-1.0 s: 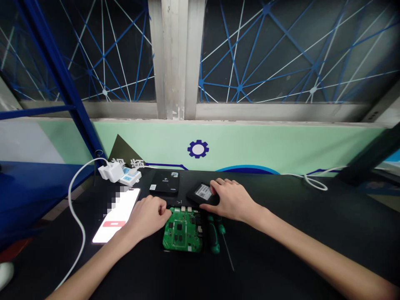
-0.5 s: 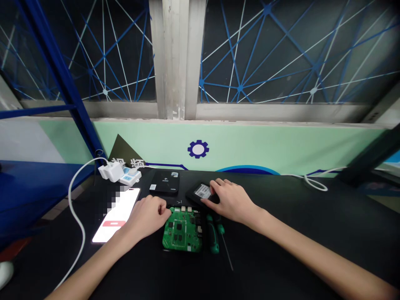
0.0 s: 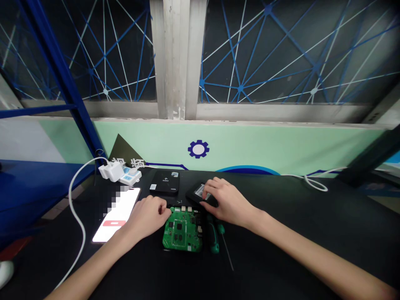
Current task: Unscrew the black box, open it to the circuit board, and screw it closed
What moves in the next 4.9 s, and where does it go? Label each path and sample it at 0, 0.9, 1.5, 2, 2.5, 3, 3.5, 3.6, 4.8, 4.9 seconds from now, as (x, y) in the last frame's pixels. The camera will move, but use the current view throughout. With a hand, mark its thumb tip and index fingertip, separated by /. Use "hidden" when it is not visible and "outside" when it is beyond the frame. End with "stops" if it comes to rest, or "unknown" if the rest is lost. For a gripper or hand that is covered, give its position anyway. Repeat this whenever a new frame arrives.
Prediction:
green circuit board: (183, 230) (181, 230) (181, 230) (182, 229) (182, 226) (189, 220) (205, 205) (206, 202) (195, 218) (193, 219)
right hand: (203, 201)/(206, 199) (197, 222)/(198, 223) (194, 221)/(191, 216) (197, 220)/(196, 217) (195, 222)/(199, 222) (200, 218)/(199, 216) (204, 204)/(206, 207) (206, 201)/(207, 203) (200, 215)/(201, 217) (199, 217)/(200, 219)

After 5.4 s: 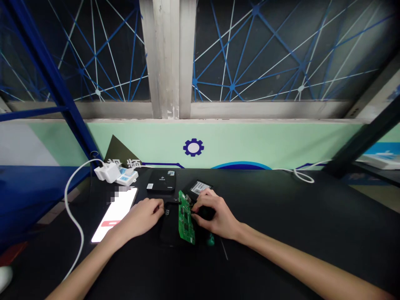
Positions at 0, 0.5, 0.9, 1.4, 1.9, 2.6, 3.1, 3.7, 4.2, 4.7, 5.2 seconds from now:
green circuit board: (186, 218) (180, 219) (179, 219) (179, 222) stops
right hand: (195, 214)/(194, 215) (193, 214)/(192, 214) (193, 216)/(192, 215) (192, 217)/(194, 215) (194, 218)/(194, 216) (193, 218)/(194, 218) (192, 216)/(193, 214) (197, 202)/(199, 183) (196, 201)/(201, 184) (197, 201)/(204, 184) (201, 202)/(204, 185)

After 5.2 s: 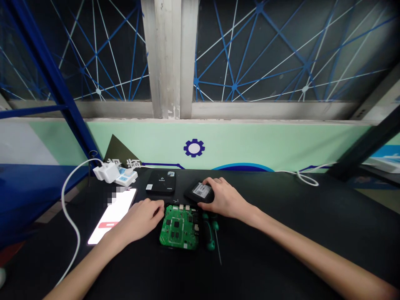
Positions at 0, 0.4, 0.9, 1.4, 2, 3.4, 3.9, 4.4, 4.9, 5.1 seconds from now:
black box cover with white label: (200, 193) (200, 192) (187, 210) (179, 225) (178, 224) (181, 224) stops
left hand: (164, 207)/(157, 220) (163, 208)/(156, 220) (161, 208)/(155, 219) (162, 202)/(159, 214) (161, 201)/(160, 210) (175, 215)/(176, 197) (178, 220)/(178, 196) (180, 219)/(178, 198) (179, 223)/(176, 198) (177, 225)/(176, 198)
right hand: (201, 204)/(204, 186) (201, 205)/(207, 189) (196, 233)/(202, 212) (191, 254)/(201, 233) (190, 253)/(199, 229) (184, 260)/(199, 235) (187, 259)/(201, 238) (188, 262)/(202, 240) (189, 258)/(203, 236) (193, 221)/(197, 216)

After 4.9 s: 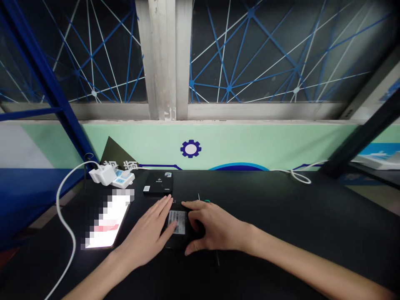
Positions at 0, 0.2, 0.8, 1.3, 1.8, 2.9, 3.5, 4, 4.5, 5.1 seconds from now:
green and black screwdriver: (207, 202) (207, 202) (207, 202) (204, 219) (210, 192) (214, 196) (200, 194) (198, 195) (197, 197) (199, 193)
left hand: (176, 223)/(173, 199) (174, 226)/(173, 199) (173, 236)/(168, 200) (172, 237)/(166, 205) stops
right hand: (186, 258)/(200, 236) (190, 221)/(194, 216) (206, 253)/(193, 213) (207, 253)/(193, 217) (230, 178)/(206, 190) (216, 181)/(216, 194) (203, 192)/(204, 189) (202, 194)/(203, 191) (200, 196)/(200, 192) (202, 191)/(204, 188)

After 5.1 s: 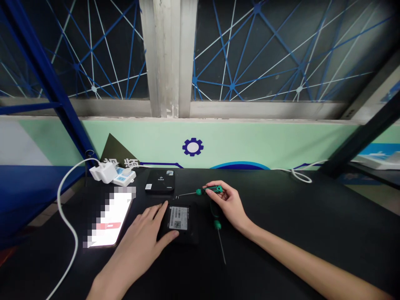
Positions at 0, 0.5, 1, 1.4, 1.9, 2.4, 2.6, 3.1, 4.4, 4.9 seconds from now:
left hand: (176, 229)/(168, 202) (176, 235)/(167, 206) (177, 230)/(169, 203) (175, 226)/(167, 201) (175, 226)/(166, 201) (175, 227)/(169, 200) (175, 229)/(173, 204) (174, 230)/(173, 206) stops

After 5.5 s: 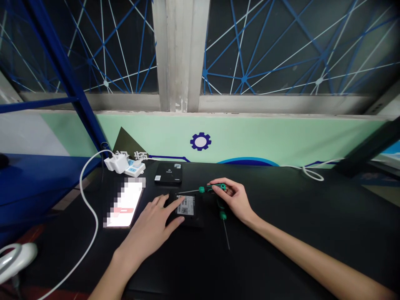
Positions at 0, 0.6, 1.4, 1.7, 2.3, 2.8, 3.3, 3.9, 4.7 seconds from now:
green and black screwdriver: (205, 189) (213, 187) (213, 189) (214, 187) (213, 188) (212, 190) (216, 188) (222, 183) (222, 183)
right hand: (212, 187)/(211, 185) (219, 179)/(219, 181) (219, 180)/(218, 183) (221, 179)/(220, 180) (219, 179)/(219, 182) (218, 180)/(217, 183) (221, 177)/(220, 180) (227, 172)/(227, 176) (229, 173)/(228, 176)

